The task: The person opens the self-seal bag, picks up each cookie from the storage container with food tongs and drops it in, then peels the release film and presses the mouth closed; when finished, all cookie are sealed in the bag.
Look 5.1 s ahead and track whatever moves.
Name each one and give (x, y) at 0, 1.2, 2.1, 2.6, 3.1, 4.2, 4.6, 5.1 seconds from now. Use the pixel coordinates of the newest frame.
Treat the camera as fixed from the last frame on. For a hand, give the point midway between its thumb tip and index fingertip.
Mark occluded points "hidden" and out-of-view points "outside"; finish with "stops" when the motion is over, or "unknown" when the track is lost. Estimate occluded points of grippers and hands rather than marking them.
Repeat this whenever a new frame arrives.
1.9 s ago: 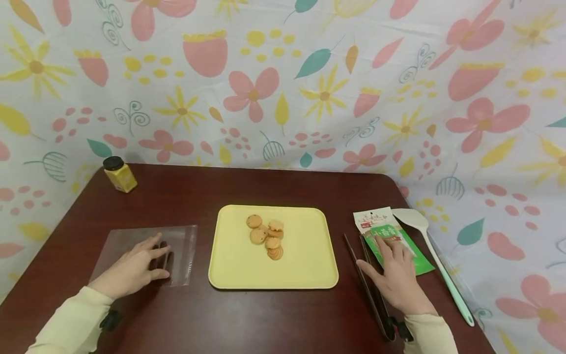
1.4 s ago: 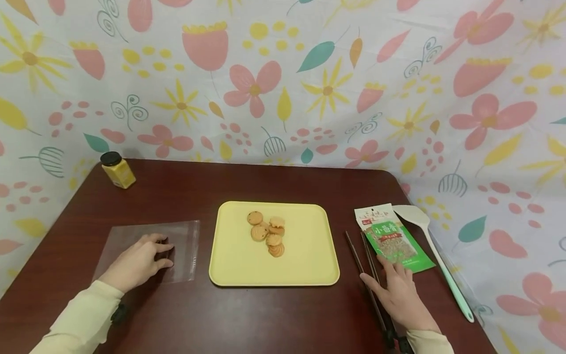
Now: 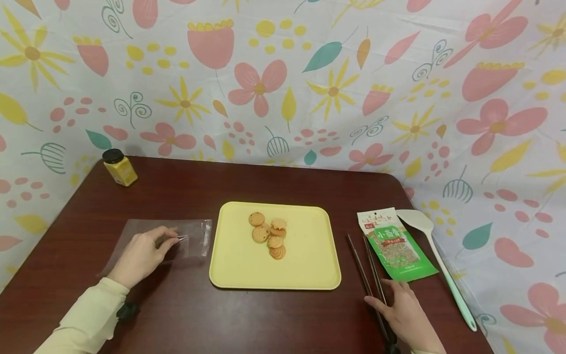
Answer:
metal food tongs: (374, 287) (377, 268) (320, 247) (314, 247) (313, 247) (312, 246) (301, 245) (276, 247)
pale flower-shaped cookie: (279, 224) (279, 224) (279, 224) (279, 224) (279, 225) (279, 223) (266, 220) (242, 227)
right hand: (382, 288) (396, 284) (339, 258) (331, 257) (330, 257) (329, 256) (320, 254) (298, 256)

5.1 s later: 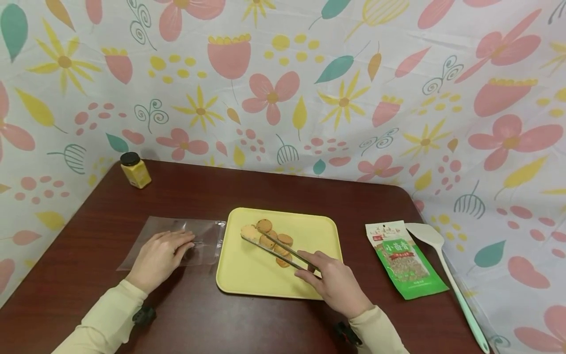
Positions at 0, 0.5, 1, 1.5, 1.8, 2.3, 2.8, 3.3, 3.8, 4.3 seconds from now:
metal food tongs: (283, 253) (260, 254) (246, 256) (229, 253) (222, 251) (216, 249) (212, 250) (224, 253) (242, 254) (255, 255)
pale flower-shaped cookie: (250, 232) (227, 239) (209, 245) (192, 245) hidden hidden hidden hidden (189, 247) (189, 247)
right hand: (305, 263) (283, 265) (266, 264) (247, 259) (240, 255) (232, 254) (229, 253) (241, 258) (261, 262) (275, 262)

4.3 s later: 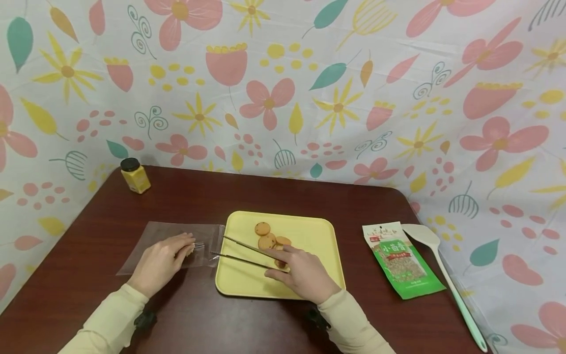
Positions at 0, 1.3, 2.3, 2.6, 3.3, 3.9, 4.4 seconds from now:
metal food tongs: (254, 256) (323, 260) (320, 271) (319, 273) (317, 273) (317, 272) (296, 263)
round golden cookie: (281, 251) (281, 251) (281, 251) (281, 251) (281, 251) (280, 249) (259, 241)
right hand: (273, 262) (342, 270) (340, 280) (338, 282) (337, 285) (338, 283) (318, 276)

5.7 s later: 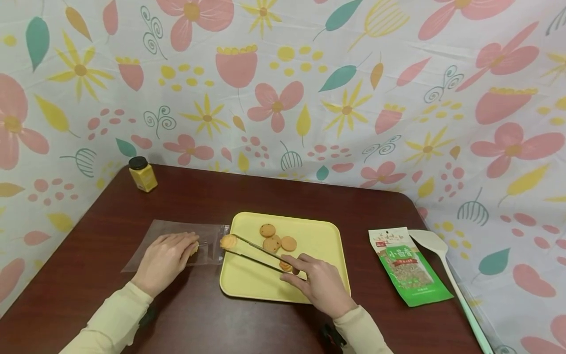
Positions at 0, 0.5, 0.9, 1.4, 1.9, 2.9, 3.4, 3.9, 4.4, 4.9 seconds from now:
metal food tongs: (266, 258) (261, 257) (257, 256) (253, 256) (248, 256) (239, 257) (236, 257) (232, 257) stops
round golden cookie: (228, 242) (223, 242) (218, 242) (214, 243) (210, 243) (201, 245) (199, 246) (195, 247) (193, 248) (197, 254)
right hand: (289, 268) (284, 266) (279, 264) (275, 264) (271, 264) (262, 264) (259, 264) (254, 265) stops

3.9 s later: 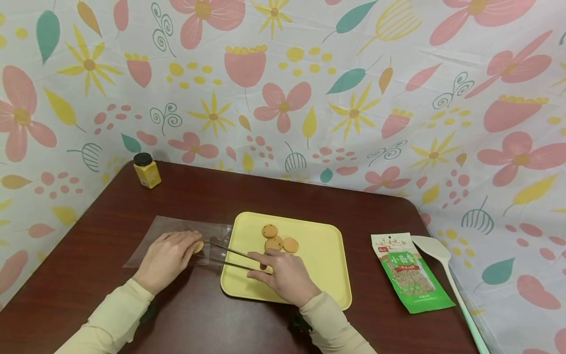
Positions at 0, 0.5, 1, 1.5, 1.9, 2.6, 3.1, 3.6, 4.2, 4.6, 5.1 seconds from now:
metal food tongs: (234, 258) (232, 257) (234, 257) (250, 259) (272, 260) (320, 269) (332, 281) (332, 284) (330, 285) stops
right hand: (256, 266) (253, 264) (255, 265) (272, 268) (294, 271) (340, 279) (352, 292) (351, 297) (349, 298) stops

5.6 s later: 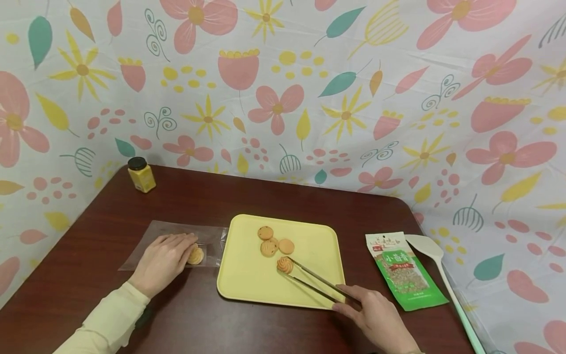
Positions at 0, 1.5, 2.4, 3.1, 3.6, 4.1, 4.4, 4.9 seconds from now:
metal food tongs: (323, 285) (325, 283) (313, 269) (281, 256) (266, 255) (253, 257) (245, 258) (239, 256)
round ridged golden cookie: (285, 265) (287, 262) (275, 249) (244, 243) (228, 245) (215, 250) (208, 252) (202, 250)
right hand: (341, 297) (344, 294) (334, 280) (304, 266) (289, 264) (273, 265) (267, 264) (260, 262)

